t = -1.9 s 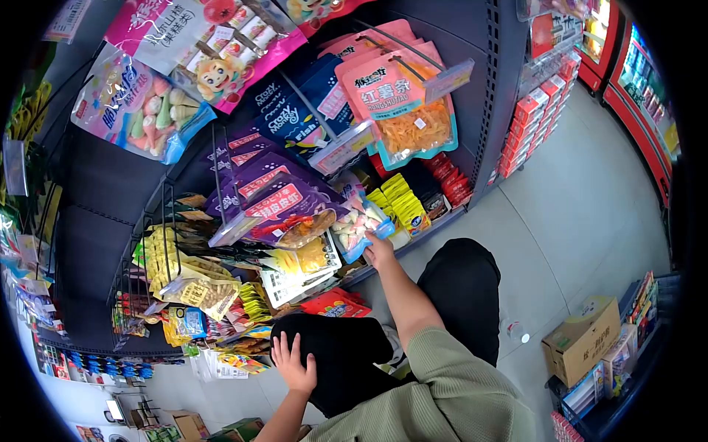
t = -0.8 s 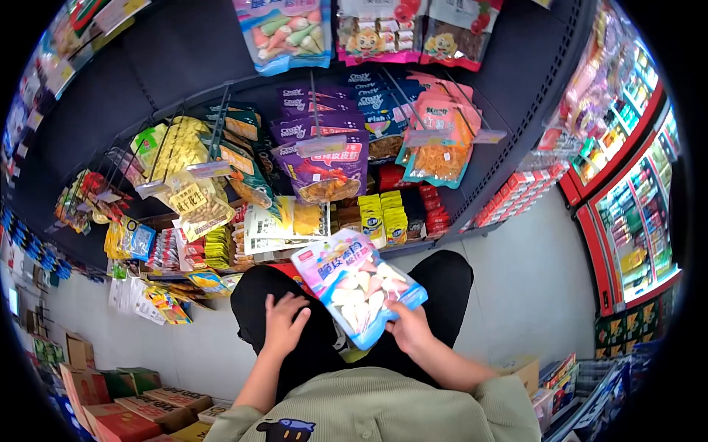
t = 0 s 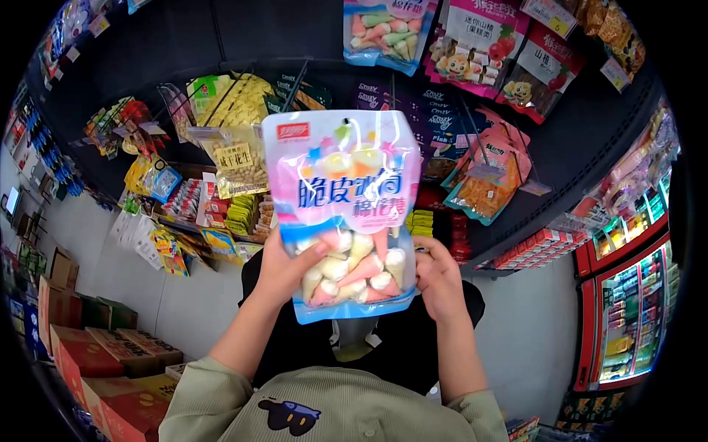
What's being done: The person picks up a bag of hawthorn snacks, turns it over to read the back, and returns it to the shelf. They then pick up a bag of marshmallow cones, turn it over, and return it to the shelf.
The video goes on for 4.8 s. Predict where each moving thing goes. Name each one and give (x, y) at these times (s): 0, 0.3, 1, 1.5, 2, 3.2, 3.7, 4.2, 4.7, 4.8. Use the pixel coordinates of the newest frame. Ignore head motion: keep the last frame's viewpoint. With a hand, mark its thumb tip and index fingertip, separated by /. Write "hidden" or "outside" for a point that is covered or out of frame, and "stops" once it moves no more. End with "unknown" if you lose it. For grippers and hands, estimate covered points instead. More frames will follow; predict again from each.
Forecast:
pink and blue bag of marshmallow cones: (346, 215) (375, 214) (372, 225) (365, 227) (371, 232) (365, 223) (357, 219) (359, 223) (378, 210) (379, 210)
left hand: (325, 244)/(313, 213) (350, 242)/(342, 213) (327, 223)/(335, 226) (311, 223)/(308, 240) (319, 225)/(318, 240) (306, 221)/(318, 230) (299, 216)/(310, 221) (310, 219)/(324, 217) (352, 270)/(344, 235) (354, 272)/(344, 235)
right hand: (418, 264)/(411, 238) (424, 235)/(418, 221) (423, 226)/(409, 224) (422, 232)/(407, 233) (429, 235)/(411, 237) (425, 239)/(407, 232) (406, 252)/(395, 232) (404, 253)/(398, 232) (420, 243)/(413, 223) (420, 243)/(413, 223)

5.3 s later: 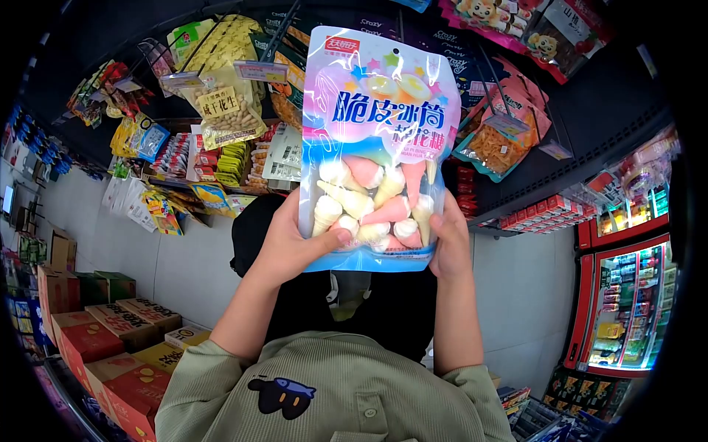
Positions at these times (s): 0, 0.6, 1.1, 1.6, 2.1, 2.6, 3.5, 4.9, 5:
pink and blue bag of marshmallow cones: (377, 151) (371, 149) (372, 149) (372, 150) (374, 151) (373, 152) (399, 96) (435, 61) (436, 60)
left hand: (349, 231)/(335, 184) (345, 227)/(328, 181) (345, 227)/(328, 181) (343, 232)/(327, 180) (347, 232)/(332, 182) (345, 232)/(328, 181) (360, 193)/(346, 139) (378, 135)/(344, 80) (375, 147)/(346, 82)
right hand: (434, 212)/(423, 176) (408, 226)/(410, 182) (408, 226)/(411, 182) (408, 224)/(413, 179) (409, 221)/(414, 180) (427, 214)/(416, 181) (438, 193)/(442, 146) (458, 144)/(465, 109) (458, 142)/(466, 107)

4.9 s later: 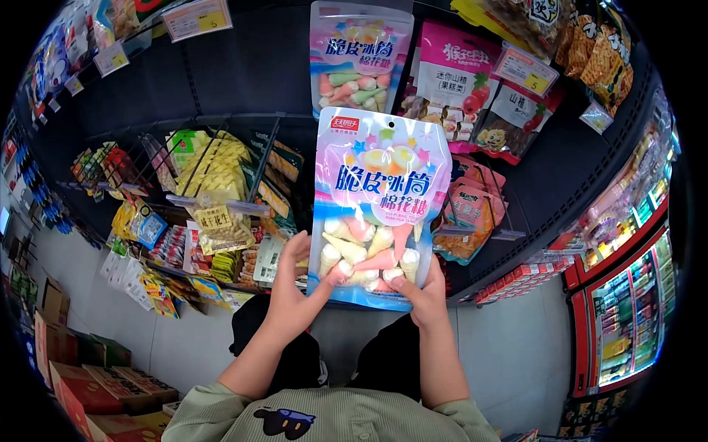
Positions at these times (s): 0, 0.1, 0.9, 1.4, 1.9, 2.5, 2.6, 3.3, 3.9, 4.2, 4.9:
pink and blue bag of marshmallow cones: (378, 210) (379, 209) (359, 215) (314, 228) (320, 227) (333, 227) (333, 228) (330, 227) (319, 246) (306, 268) (318, 278)
left hand: (336, 277)/(310, 235) (334, 286)/(310, 242) (372, 326)/(334, 265) (342, 321)/(316, 269) (298, 297)/(304, 270) (288, 278)/(304, 265) (286, 276)/(304, 264) unknown
right hand: (395, 277)/(407, 240) (394, 277)/(407, 240) (352, 320)/(368, 273) (339, 349)/(332, 295) (372, 295)/(381, 263) (381, 286)/(379, 259) (378, 287)/(378, 260) (372, 284)/(372, 263) (366, 305)/(369, 279) (384, 328)/(390, 293) (456, 335)/(457, 309)

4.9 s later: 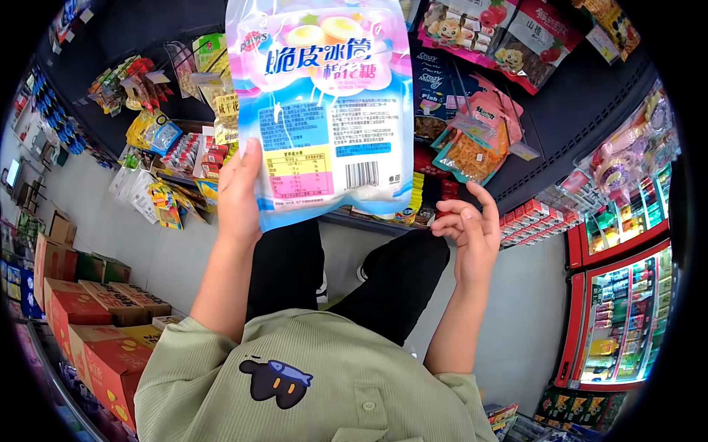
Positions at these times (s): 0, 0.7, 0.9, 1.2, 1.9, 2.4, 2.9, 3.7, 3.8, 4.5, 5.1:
pink and blue bag of marshmallow cones: (324, 99) (369, 78) (373, 72) (326, 78) (299, 77) (324, 78) (430, 99) (372, 82) (367, 82) (385, 92) (382, 93)
left hand: (246, 142)/(275, 134) (301, 109)/(325, 110) (306, 108)/(331, 112) (269, 112)/(294, 114) (243, 120)/(265, 124) (267, 113)/(290, 118) (374, 116)/(388, 127) (319, 107)/(331, 114) (313, 106)/(327, 114) (323, 110)/(341, 119) (322, 109)/(339, 118)
right hand: (464, 208)/(467, 184) (477, 207)/(474, 196) (471, 220)/(467, 211) (431, 178)/(427, 170) (315, 125)/(325, 111) (348, 128)/(354, 113) (449, 155)/(448, 141) (395, 132)/(397, 121) (389, 131)/(392, 120) (407, 145)/(407, 134) (408, 144)/(408, 133)

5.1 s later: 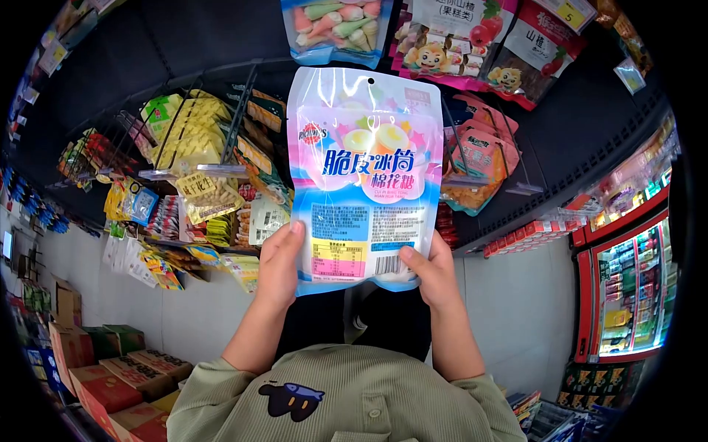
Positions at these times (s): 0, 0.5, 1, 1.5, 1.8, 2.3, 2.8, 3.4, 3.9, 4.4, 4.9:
pink and blue bag of marshmallow cones: (364, 180) (351, 174) (351, 174) (357, 177) (373, 165) (404, 144) (316, 162) (287, 182) (317, 184) (346, 189) (349, 190)
left hand: (295, 222)/(317, 221) (288, 220)/(309, 219) (291, 221)/(311, 218) (295, 225)/(314, 220) (306, 231)/(310, 206) (359, 274)/(339, 214) (363, 305)/(303, 216) (260, 264)/(280, 225) unknown
right hand: (403, 247)/(400, 223) (394, 245)/(393, 219) (397, 243)/(394, 218) (400, 249)/(399, 219) (411, 246)/(415, 213) (412, 247)/(426, 212) (348, 296)/(364, 238) (348, 322)/(342, 281) (404, 260)/(424, 210) (392, 268)/(395, 222) (389, 268)/(395, 231)

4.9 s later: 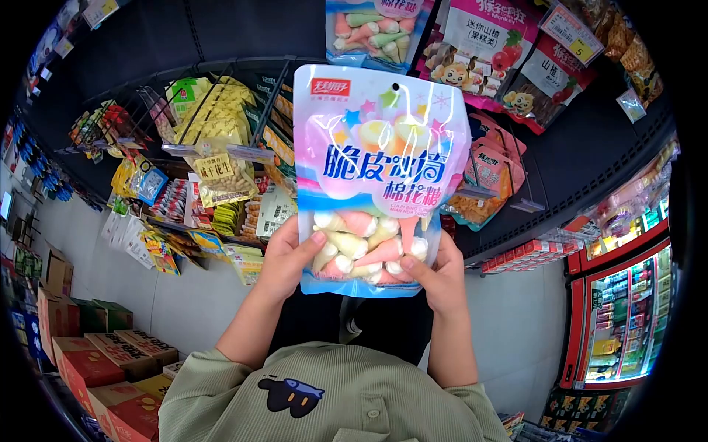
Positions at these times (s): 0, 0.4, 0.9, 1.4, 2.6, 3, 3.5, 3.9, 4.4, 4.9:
pink and blue bag of marshmallow cones: (376, 182) (366, 213) (373, 219) (377, 217) (334, 209) (333, 211) (331, 219) (335, 219) (332, 218) (337, 206)
left hand: (321, 231)/(328, 211) (327, 231)/(323, 208) (335, 239)/(332, 213) (336, 241)/(332, 215) (291, 203)/(310, 195) (302, 206)/(325, 208) (321, 219)/(328, 212) (323, 220)/(331, 211) (322, 220)/(333, 216) (291, 200)/(303, 199)
right hand: (406, 257)/(412, 226) (417, 249)/(415, 231) (427, 240)/(424, 240) (425, 244)/(424, 239) (360, 306)/(374, 315) (341, 322)/(368, 331) (343, 323)/(368, 336) (346, 323)/(371, 335) (339, 324)/(360, 335) (369, 287)/(379, 278)

